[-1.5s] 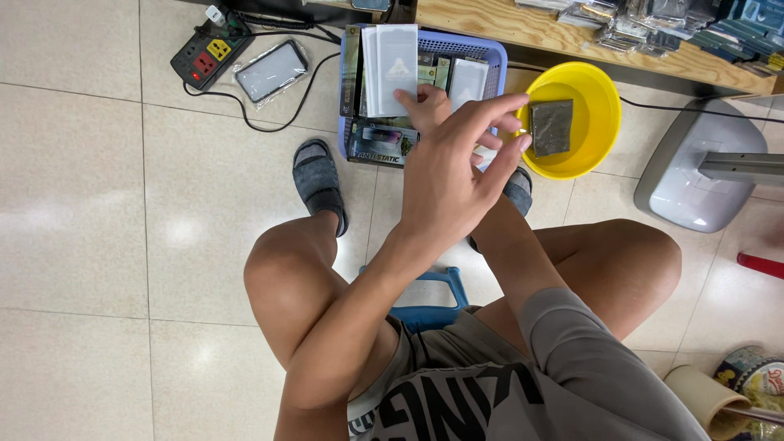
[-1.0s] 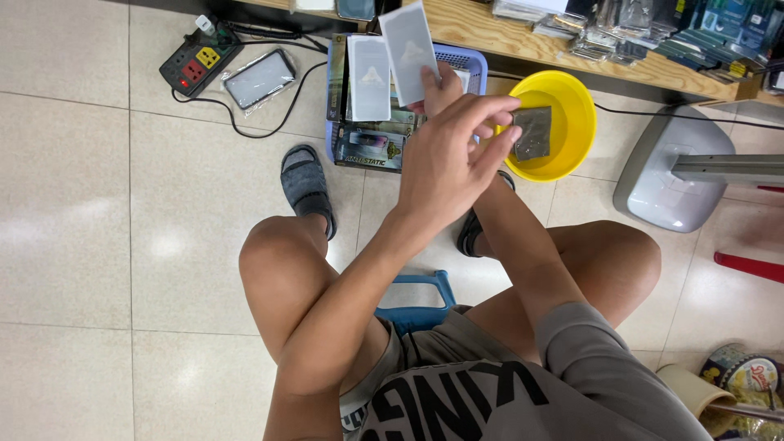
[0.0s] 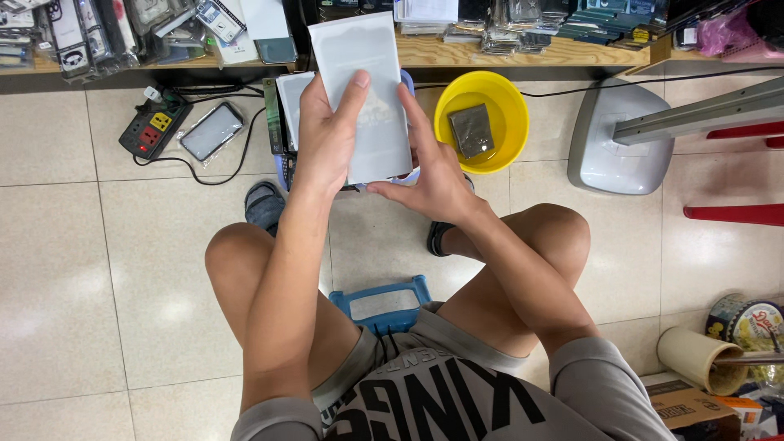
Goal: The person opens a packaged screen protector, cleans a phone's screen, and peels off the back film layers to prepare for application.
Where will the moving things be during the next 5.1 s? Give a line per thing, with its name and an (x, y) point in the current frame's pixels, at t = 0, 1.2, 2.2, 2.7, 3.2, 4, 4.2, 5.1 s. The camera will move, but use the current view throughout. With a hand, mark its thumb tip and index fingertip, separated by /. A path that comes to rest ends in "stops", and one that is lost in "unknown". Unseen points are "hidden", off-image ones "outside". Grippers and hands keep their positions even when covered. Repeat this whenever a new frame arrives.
translucent white sleeve: (364, 98) (413, 153) (442, 192) (312, 182) (312, 178) (346, 158) stops
black Super Glass screen protector: hidden (423, 86) (550, 70) (526, 82) (511, 86) (491, 91) (479, 105) (427, 128)
left hand: (361, 73)/(367, 63) (421, 136)/(426, 125) (433, 198)/(438, 184) (322, 196)/(331, 181) (326, 198)/(327, 174) (419, 119)/(432, 113) (429, 145)/(416, 80) (439, 136)/(403, 57)
right hand: (370, 187)/(405, 90) (451, 76)/(463, 115) (618, 55)/(558, 28) (587, 60)/(527, 44) (567, 56)/(518, 50) (536, 52)/(493, 59) (519, 60)/(471, 52) (434, 101)/(422, 137)

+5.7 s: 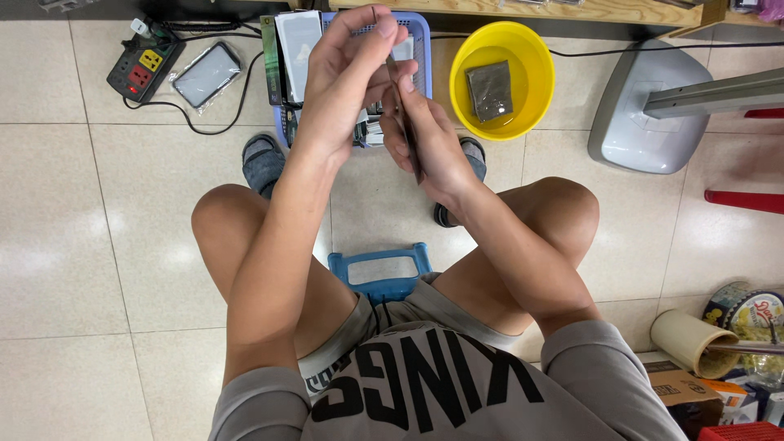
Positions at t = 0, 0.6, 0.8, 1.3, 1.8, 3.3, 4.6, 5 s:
black Super Glass screen protector: (399, 98) (390, 55) (389, 50) (381, 47) (400, 49) (386, 64) (407, 109) (397, 97)
left hand: (388, 30)/(391, 19) outside outside outside (353, 56)/outside (369, 4)/(399, 60) (417, 62)/(426, 104) (404, 64)/(410, 88)
right hand: (404, 78)/(389, 116) (411, 75)/(411, 37) (414, 97)/(400, 42) (386, 120)/(395, 45) (396, 119)/(410, 23) (374, 158)/(422, 3) (422, 46)/(409, 31) (380, 196)/(375, 54)

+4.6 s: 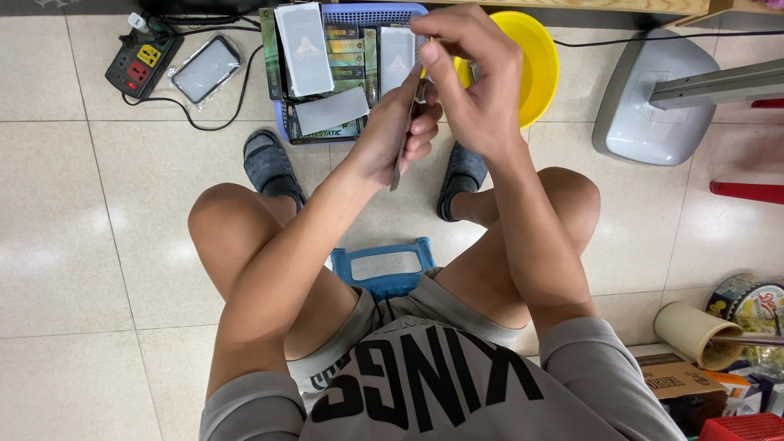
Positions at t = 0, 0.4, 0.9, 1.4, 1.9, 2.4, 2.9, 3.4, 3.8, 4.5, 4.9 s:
black Super Glass screen protector: (410, 108) (401, 96) (446, 79) (430, 91) (414, 80) (427, 78) (430, 88) (432, 83) (414, 50) (411, 45) (400, 55)
left hand: (420, 60)/(430, 102) (407, 61)/(413, 86) (418, 59)/(411, 45) (446, 88)/(459, 39) (414, 97)/(428, 26) (427, 100)/(436, 39) (450, 122)/(440, 50) (460, 119)/(443, 36) (424, 74)/(400, 16) (382, 43)/(394, 18) (383, 42)/(391, 24)
right hand: (427, 45)/(413, 28) (384, 197)/(378, 52) (458, 134)/(440, 11) (432, 117)/outside (404, 135)/(413, 32) (426, 91)/(420, 49) (444, 61)/(428, 56) (468, 36)/(439, 29) (422, 63)/(423, 55) (408, 125)/(411, 78) (394, 103)/(412, 81)

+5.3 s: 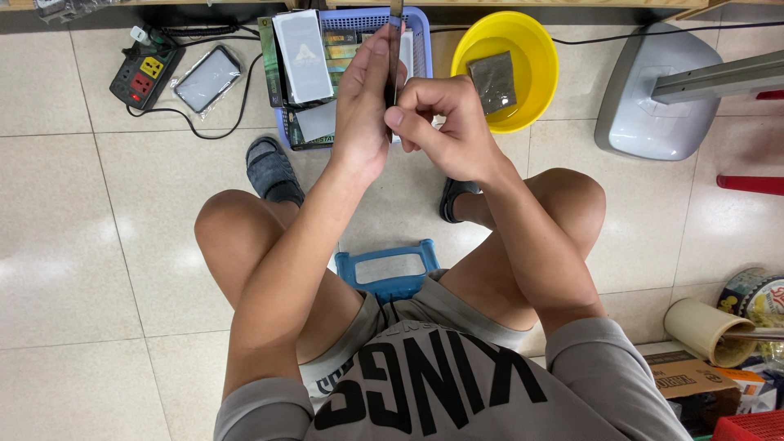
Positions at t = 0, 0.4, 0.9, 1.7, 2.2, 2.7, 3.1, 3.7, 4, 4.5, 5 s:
black Super Glass screen protector: (393, 66) (409, 73) (424, 86) (449, 90) (454, 86) (446, 84) (454, 78) (450, 68) (452, 67) (468, 81) (470, 82)
left hand: (381, 46)/(399, 31) (392, 54)/(407, 32) (412, 64)/(428, 37) (427, 82)/(443, 58) (416, 74)/(424, 44) (406, 78)/(413, 50) (419, 83)/(421, 63) (387, 61)/(470, 74) (402, 65)/(479, 81) (420, 80)/(486, 93) (423, 83)/(488, 95)
right hand: (387, 111)/(404, 133) (404, 94)/(421, 128) (426, 84)/(439, 123) (475, 73)/(478, 112) (511, 62)/(509, 93) (504, 41)/(517, 82) (511, 9)/(515, 59) (486, 14)/(507, 59) (521, 7)/(501, 22) (475, 21)/(550, 52) (466, 31)/(512, 48)

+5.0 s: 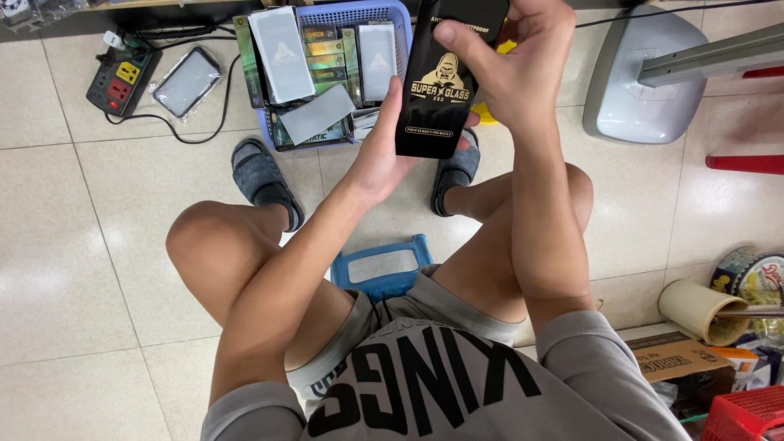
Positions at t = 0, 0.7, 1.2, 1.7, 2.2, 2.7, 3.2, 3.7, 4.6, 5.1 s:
black Super Glass screen protector: (446, 76) (430, 64) (418, 54) (413, 53) (420, 64) (409, 70) (413, 73) (422, 76) (427, 74) (410, 65)
left hand: (398, 79)/(465, 89) (380, 70)/(438, 69) (367, 62)/(433, 61) (360, 59)/(425, 54) (368, 63)/(452, 67) (358, 61)/(444, 61) (376, 68)/(445, 71) (411, 87)/(438, 64) (423, 94)/(446, 83) (381, 65)/(438, 64)
right hand: (438, 23)/(487, 40) (378, 102)/outside (401, 91)/outside (405, 84)/outside (451, 7)/outside (434, 12)/(425, 5) outside outside outside/(426, 12) outside/(419, 0)

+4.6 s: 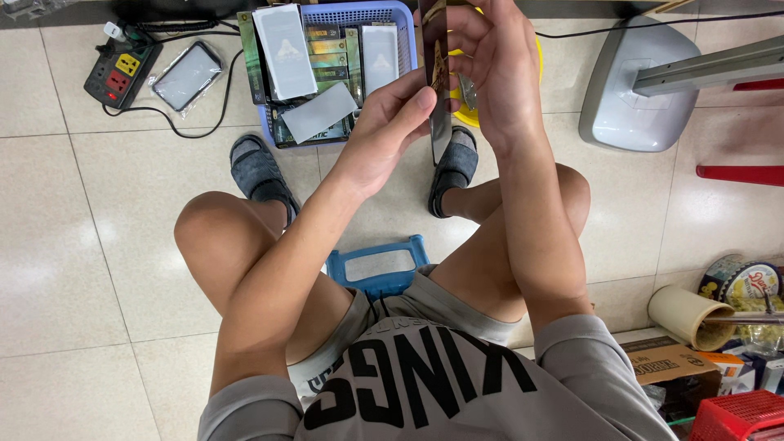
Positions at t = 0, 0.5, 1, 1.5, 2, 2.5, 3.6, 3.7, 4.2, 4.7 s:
black Super Glass screen protector: (437, 74) (420, 64) (436, 49) (412, 58) (398, 53) (429, 56) (448, 65) stops
left hand: (433, 93)/(454, 83) (393, 63)/(447, 64) (405, 66)/(415, 38) (444, 102)/(397, 16) (385, 65)/(415, 27) (390, 59)/(427, 24) (407, 81)/(441, 63) (407, 82)/(440, 65) stops
right hand: outside/(439, 13) outside/(431, 2) outside/(470, 10) (423, 35)/(428, 20) (429, 60)/(442, 11) (390, 104)/outside (446, 47)/outside (449, 49)/outside (453, 52)/(497, 8) (452, 51)/(493, 11)

